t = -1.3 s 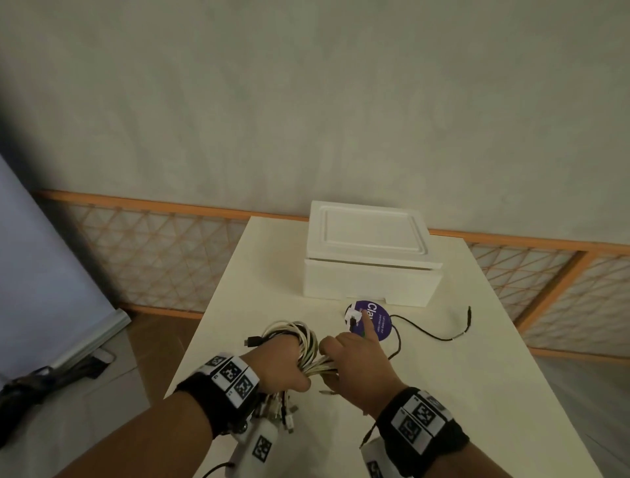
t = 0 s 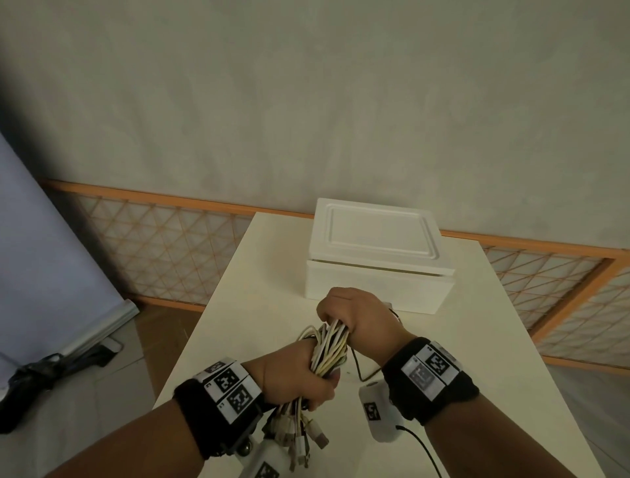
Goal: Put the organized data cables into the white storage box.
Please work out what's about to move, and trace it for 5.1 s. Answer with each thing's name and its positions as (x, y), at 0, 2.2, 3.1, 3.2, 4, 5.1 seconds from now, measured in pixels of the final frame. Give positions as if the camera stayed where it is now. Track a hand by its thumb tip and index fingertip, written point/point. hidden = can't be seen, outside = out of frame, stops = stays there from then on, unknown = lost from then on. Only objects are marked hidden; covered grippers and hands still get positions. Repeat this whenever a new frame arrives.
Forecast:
bundle of black and white data cables: (317, 370) (313, 352) (290, 337) (287, 352) (303, 367) (303, 372)
left hand: (333, 391)/(329, 388) (339, 326)/(348, 329) (307, 331)/(314, 337) (314, 354)/(311, 359) (324, 387)/(326, 381) (323, 392)/(320, 387)
right hand: (332, 321)/(327, 324) (343, 278)/(345, 264) (352, 328)/(335, 300) (332, 334)/(301, 297) (318, 354)/(312, 332) (305, 317)/(303, 319)

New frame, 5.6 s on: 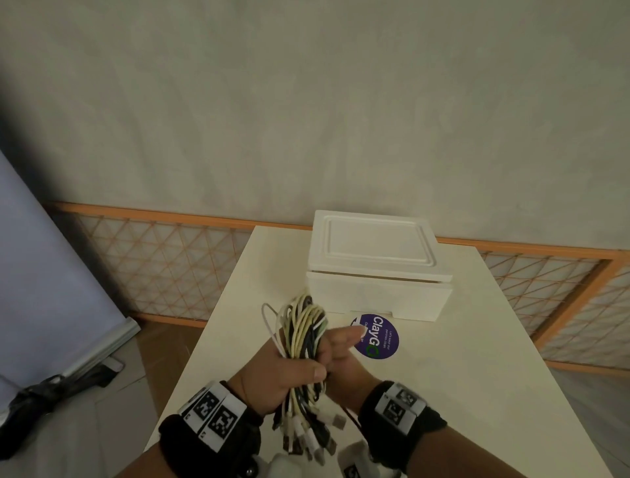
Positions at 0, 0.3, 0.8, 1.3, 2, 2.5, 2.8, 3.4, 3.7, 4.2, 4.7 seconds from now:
bundle of black and white data cables: (302, 365) (291, 348) (284, 350) (295, 372) (304, 380) (309, 392) (308, 390) (310, 384) (305, 373) (298, 342) (281, 326)
left hand: (327, 369)/(338, 352) (312, 334)/(328, 315) (312, 348)/(312, 330) (324, 347)/(323, 365) (331, 389)/(324, 389) (336, 403)/(331, 401) (337, 389)/(330, 386) (333, 398)/(322, 392) (335, 370)/(340, 371) (303, 350)/(305, 353) (285, 321)/(278, 333)

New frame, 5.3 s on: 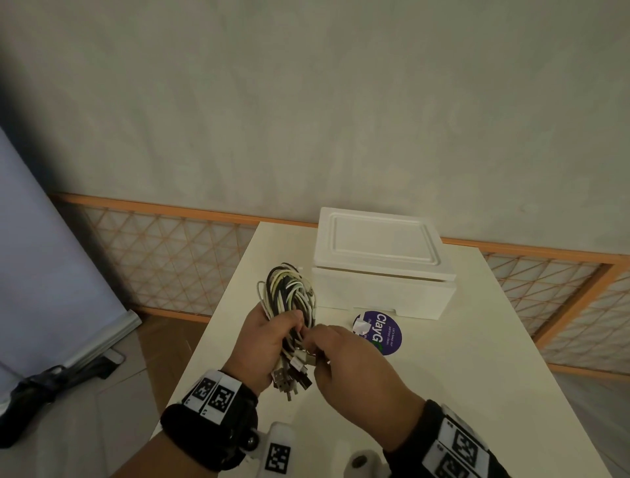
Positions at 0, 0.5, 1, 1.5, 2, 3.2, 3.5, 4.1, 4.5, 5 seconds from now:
bundle of black and white data cables: (290, 320) (296, 330) (302, 339) (312, 341) (315, 310) (309, 320) (317, 339) (321, 309) (325, 306) (315, 322)
left hand: (300, 317)/(307, 318) (280, 312)/(321, 313) (320, 361)/(319, 331) (319, 357)/(319, 346) (313, 320)/(318, 308) (306, 322)/(312, 307) (321, 344)/(330, 316) (321, 314)/(320, 312) (334, 313)/(329, 302) (324, 333)/(317, 327)
right hand: (321, 357)/(301, 342) (299, 351)/(301, 345) (298, 348)/(304, 340) (301, 330)/(301, 306) (323, 292)/(310, 307) (344, 284)/(362, 249) (309, 335)/(307, 292) (328, 303)/(322, 287) (332, 300)/(335, 286) (322, 331)/(321, 317)

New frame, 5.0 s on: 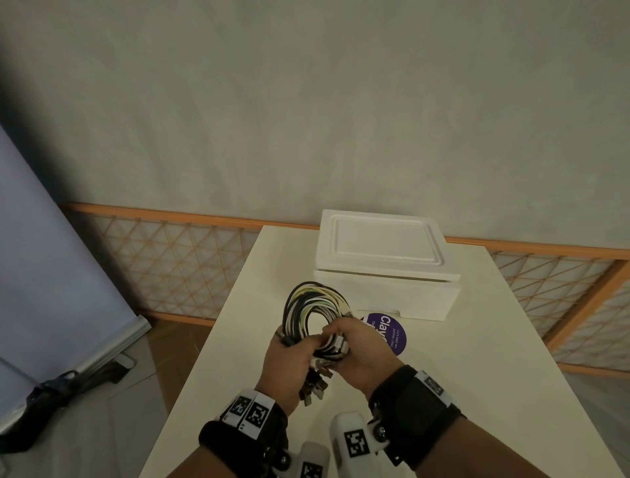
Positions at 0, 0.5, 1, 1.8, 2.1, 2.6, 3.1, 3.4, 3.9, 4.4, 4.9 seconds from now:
bundle of black and white data cables: (315, 325) (302, 332) (306, 344) (315, 342) (322, 336) (327, 333) (321, 329) (323, 330) (335, 334) (332, 348) (335, 332)
left hand: (324, 336)/(317, 331) (317, 345)/(331, 348) (308, 360)/(304, 363) (320, 356)/(315, 346) (329, 352)/(333, 352) (336, 352)/(345, 353) (328, 343)/(336, 343) (327, 345)/(333, 345) (349, 342)/(350, 335) (333, 357)/(330, 349) (341, 346)/(351, 341)
right hand: (321, 334)/(321, 320) (309, 323)/(316, 318) (331, 272)/(368, 247) (330, 310)/(318, 320) (314, 319)/(314, 323) (333, 335)/(329, 325) (355, 304)/(351, 291) (364, 314)/(354, 310) (326, 318)/(332, 310) (324, 345)/(323, 280) (326, 318)/(335, 304)

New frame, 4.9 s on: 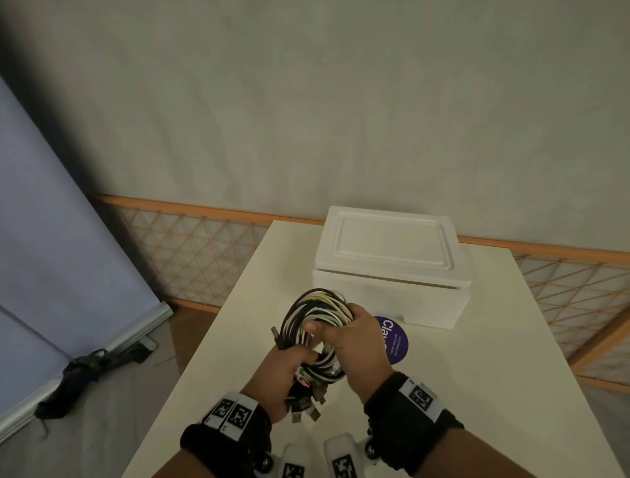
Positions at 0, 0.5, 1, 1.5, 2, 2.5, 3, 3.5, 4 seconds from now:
bundle of black and white data cables: (315, 340) (314, 336) (294, 331) (340, 306) (349, 279) (348, 299) (348, 319) (352, 318) (352, 323)
white storage box drawer: (390, 300) (390, 300) (390, 309) (394, 353) (394, 353) (381, 348) (382, 344) (382, 333) (381, 336)
left hand: (319, 355)/(333, 350) (325, 353)/(322, 356) (295, 350)/(297, 329) (347, 315)/(349, 313) (348, 267)/(361, 282) (337, 351)/(338, 340) (337, 361)/(343, 356) (329, 362)/(339, 348) (329, 346)/(339, 333)
right hand: (305, 325)/(319, 310) (327, 299)/(315, 305) (366, 323)/(370, 320) (367, 289)/(388, 262) (354, 271)/(355, 269) (351, 295)/(349, 280) (341, 309)/(341, 292) (337, 305)/(333, 279) (337, 332)/(331, 294)

